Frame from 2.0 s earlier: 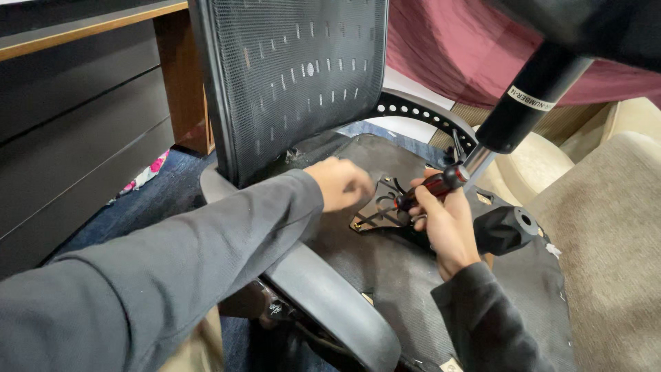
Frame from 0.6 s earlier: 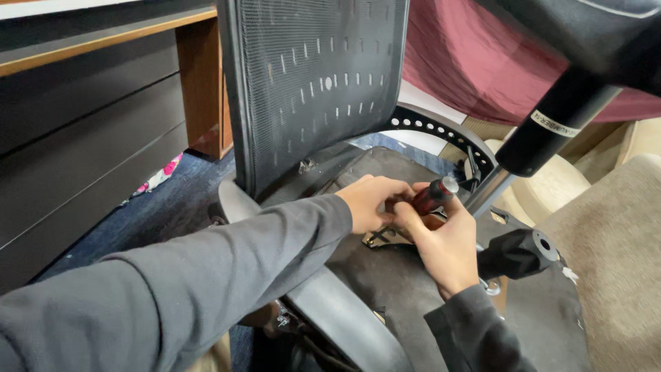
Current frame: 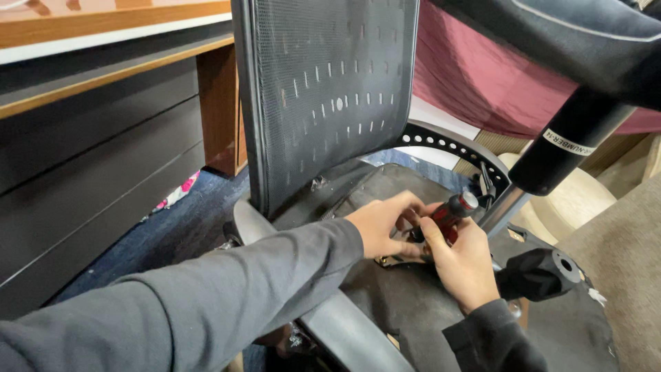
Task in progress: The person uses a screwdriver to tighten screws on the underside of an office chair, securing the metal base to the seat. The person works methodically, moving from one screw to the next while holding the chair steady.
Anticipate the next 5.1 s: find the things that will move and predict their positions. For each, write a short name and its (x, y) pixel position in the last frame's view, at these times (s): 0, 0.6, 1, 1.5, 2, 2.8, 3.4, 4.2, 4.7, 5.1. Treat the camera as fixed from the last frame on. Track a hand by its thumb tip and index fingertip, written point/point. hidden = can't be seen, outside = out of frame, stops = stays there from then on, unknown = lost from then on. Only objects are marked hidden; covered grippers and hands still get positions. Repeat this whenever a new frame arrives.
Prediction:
red and black screwdriver: (444, 217) (429, 222) (427, 220) (440, 220) (444, 221) (432, 218) (433, 214) (437, 212) (435, 205) (432, 211)
left hand: (419, 253)/(419, 212) (412, 242)/(417, 219) (409, 247)/(415, 221) (416, 241)/(430, 222) (420, 257)/(425, 214) (409, 252)/(412, 221) (413, 236)/(423, 216) (416, 232)/(423, 215) (413, 241)/(418, 211) (415, 243)/(412, 207)
right hand: (423, 222)/(425, 213) (412, 232)/(420, 218) (408, 232)/(420, 215) (420, 230)/(430, 216) (423, 233)/(428, 220) (414, 229)/(426, 215) (415, 227)/(425, 209) (418, 225)/(425, 210) (420, 217)/(439, 211) (413, 221)/(430, 215)

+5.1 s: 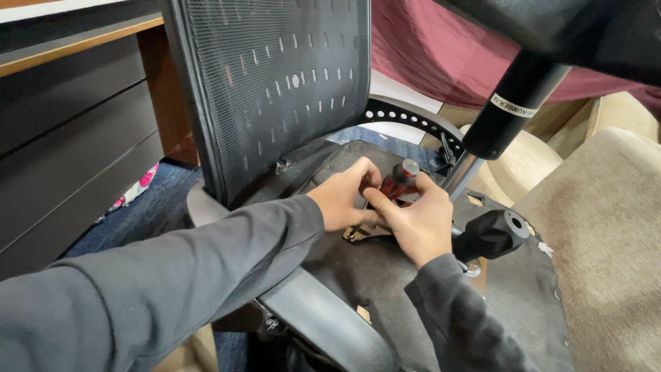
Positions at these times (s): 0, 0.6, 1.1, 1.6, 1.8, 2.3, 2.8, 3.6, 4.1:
red and black screwdriver: (393, 185) (403, 194) (390, 185) (384, 186) (386, 183) (396, 188) (396, 192) (394, 187) (400, 182)
left hand: (379, 218)/(373, 183) (381, 212)/(383, 189) (369, 211)/(378, 187) (377, 222)/(379, 189) (377, 209)/(383, 186) (380, 226)/(382, 191) (376, 217)/(377, 197) (377, 216)/(379, 191) (378, 202)/(382, 177)
right hand: (374, 197)/(390, 190) (375, 202)/(391, 184) (372, 196)/(382, 182) (370, 195)/(388, 180) (371, 193)/(385, 170) (377, 200)/(392, 187) (375, 198)/(392, 186) (378, 196)/(399, 180) (380, 192)/(400, 171)

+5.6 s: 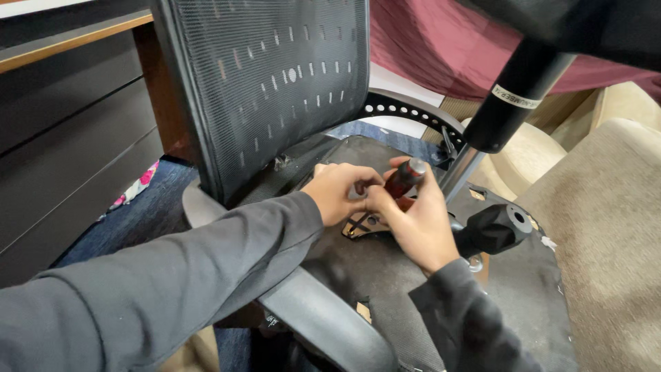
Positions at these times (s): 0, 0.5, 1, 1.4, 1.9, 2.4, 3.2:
left hand: (380, 206)/(381, 188) (380, 203)/(389, 179) (380, 219)/(380, 187) (378, 220)/(380, 190) (376, 211)/(382, 189) (384, 203)/(395, 180) (379, 196)/(391, 176)
right hand: (374, 194)/(391, 173) (382, 184)/(398, 162) (377, 185)/(395, 175) (381, 195)/(395, 182) (374, 192)/(388, 179) (386, 190)/(401, 168) (390, 184)/(397, 164)

